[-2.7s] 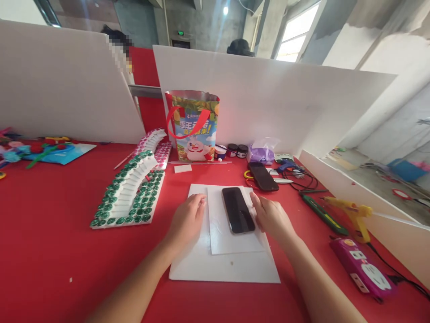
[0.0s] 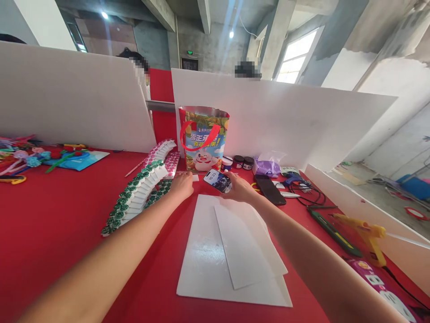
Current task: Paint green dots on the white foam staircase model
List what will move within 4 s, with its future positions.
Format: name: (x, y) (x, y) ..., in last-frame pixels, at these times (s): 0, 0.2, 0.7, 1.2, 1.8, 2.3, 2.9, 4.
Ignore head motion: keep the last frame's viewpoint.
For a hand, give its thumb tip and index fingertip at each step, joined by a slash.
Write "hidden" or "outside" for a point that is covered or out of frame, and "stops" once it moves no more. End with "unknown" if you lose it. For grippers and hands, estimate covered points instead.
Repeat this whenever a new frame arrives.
black smartphone: (218, 181) (220, 184) (203, 180) (196, 181) (199, 183) stops
small white foam rectangle: (193, 179) (195, 181) (209, 200) (239, 219) (293, 252) (292, 267) (290, 287) (301, 270)
medium white foam board: (245, 240) (245, 240) (245, 240) (245, 240) (245, 240) (245, 240) (249, 268) (256, 264)
large white foam board: (230, 247) (230, 247) (230, 247) (230, 247) (230, 247) (229, 249) (231, 284) (247, 305)
left hand: (199, 179)/(195, 172) (199, 184)/(197, 177) (193, 207)/(203, 209) (199, 215)/(208, 202) (221, 254)/(228, 231) (208, 270)/(201, 243) (225, 311)/(217, 256) (244, 253)/(231, 239)
right hand: (222, 196)/(224, 173) (224, 198)/(225, 174) (209, 193)/(208, 174) (206, 182)/(209, 168) (295, 253)/(283, 244) unknown

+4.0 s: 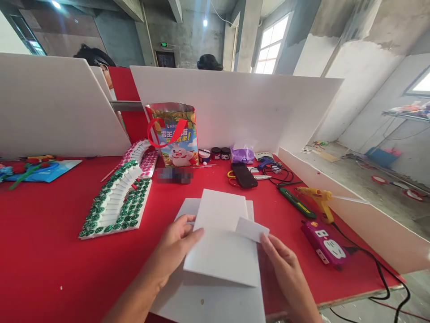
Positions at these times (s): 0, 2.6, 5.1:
small white foam rectangle: (252, 231) (257, 230) (260, 223)
medium white foam board: (222, 235) (152, 256) (157, 252)
large white foam board: (212, 267) (230, 248) (229, 230)
left hand: (207, 227)/(202, 220) (131, 265)/(131, 243) (230, 308)/(243, 295)
right hand: (260, 237)/(251, 240) (262, 239)/(261, 247) (258, 224)/(259, 227)

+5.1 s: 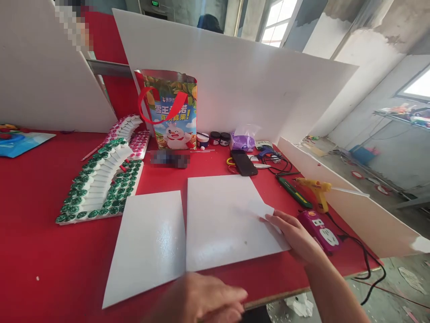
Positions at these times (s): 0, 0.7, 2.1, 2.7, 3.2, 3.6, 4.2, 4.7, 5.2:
small white foam rectangle: (263, 212) (260, 214) (198, 192) (195, 189) stops
large white foam board: (230, 218) (231, 228) (226, 226) stops
left hand: (240, 301)/(249, 284) (198, 237)/(197, 201) (200, 215)/(191, 190) (186, 202)/(187, 189) (185, 201)/(186, 189) (184, 199)/(187, 188) (183, 200)/(186, 192) (181, 198)/(186, 190) (219, 271)/(213, 222)
right hand: (262, 213)/(261, 216) (264, 216)/(265, 222) (201, 197)/(201, 187) (202, 191)/(197, 185) stops

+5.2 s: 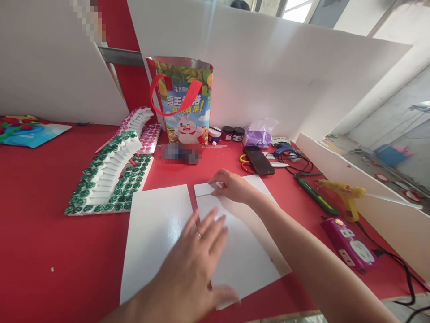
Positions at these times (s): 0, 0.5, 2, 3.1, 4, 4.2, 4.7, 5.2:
small white foam rectangle: (206, 189) (205, 184) (204, 183) stops
medium white foam board: (160, 238) (160, 238) (177, 233) (181, 243) (202, 238) (198, 237) stops
left hand: (234, 282)/(226, 226) (229, 285)/(235, 245) (170, 310)/(204, 284) (211, 291)/(214, 219) (233, 253)/(223, 206) (231, 250)/(221, 204) (228, 242)/(214, 203) (225, 239)/(212, 200)
right hand: (214, 193)/(209, 185) (212, 188)/(209, 181) (212, 187)/(208, 180) (212, 185)/(209, 177) (213, 185)/(208, 176) (213, 183)/(208, 175) (210, 181)/(208, 178) (210, 183)/(207, 178)

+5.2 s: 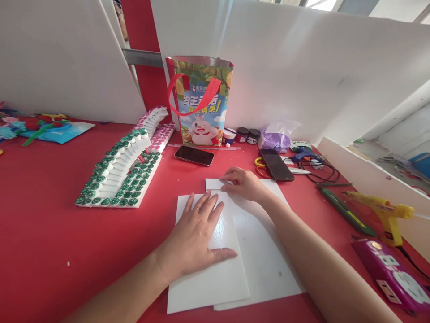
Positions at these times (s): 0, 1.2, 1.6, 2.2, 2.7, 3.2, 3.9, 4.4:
medium white foam board: (206, 246) (212, 250) (215, 246) (215, 245) (215, 246) (214, 246) (211, 240) (210, 240)
left hand: (238, 252)/(224, 206) (213, 211)/(206, 186) (219, 208)/(209, 186) (219, 208)/(208, 184) (224, 211)/(220, 191) (207, 193)/(220, 193) (208, 196)/(219, 195) (209, 198)/(219, 195)
right hand: (222, 187)/(219, 182) (222, 188)/(219, 183) (222, 188)/(218, 182) (222, 187)/(219, 183) (221, 188)/(219, 182) (228, 287)/(219, 224) (211, 310)/(216, 230) (211, 306)/(216, 231)

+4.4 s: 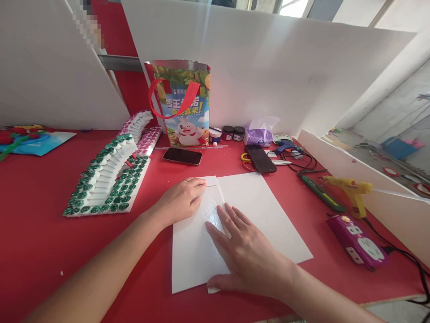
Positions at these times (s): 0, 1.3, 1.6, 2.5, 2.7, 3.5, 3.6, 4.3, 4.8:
small white foam rectangle: (209, 181) (208, 181) (208, 181) (207, 181) (207, 181) (205, 180) (205, 181) (211, 179) (216, 170)
left hand: (199, 194)/(209, 191) (201, 195)/(210, 190) (202, 195)/(209, 190) (207, 201)/(210, 190) (207, 201)/(211, 189) (211, 203)/(212, 192) (211, 205)/(212, 192) stops
right hand: (206, 290)/(207, 224) (203, 285)/(205, 223) (203, 284)/(205, 222) (249, 178)/(238, 169) (222, 193)/(212, 180) (211, 201)/(204, 182) (212, 201)/(204, 183) (212, 182)/(205, 178) (225, 176)/(221, 174)

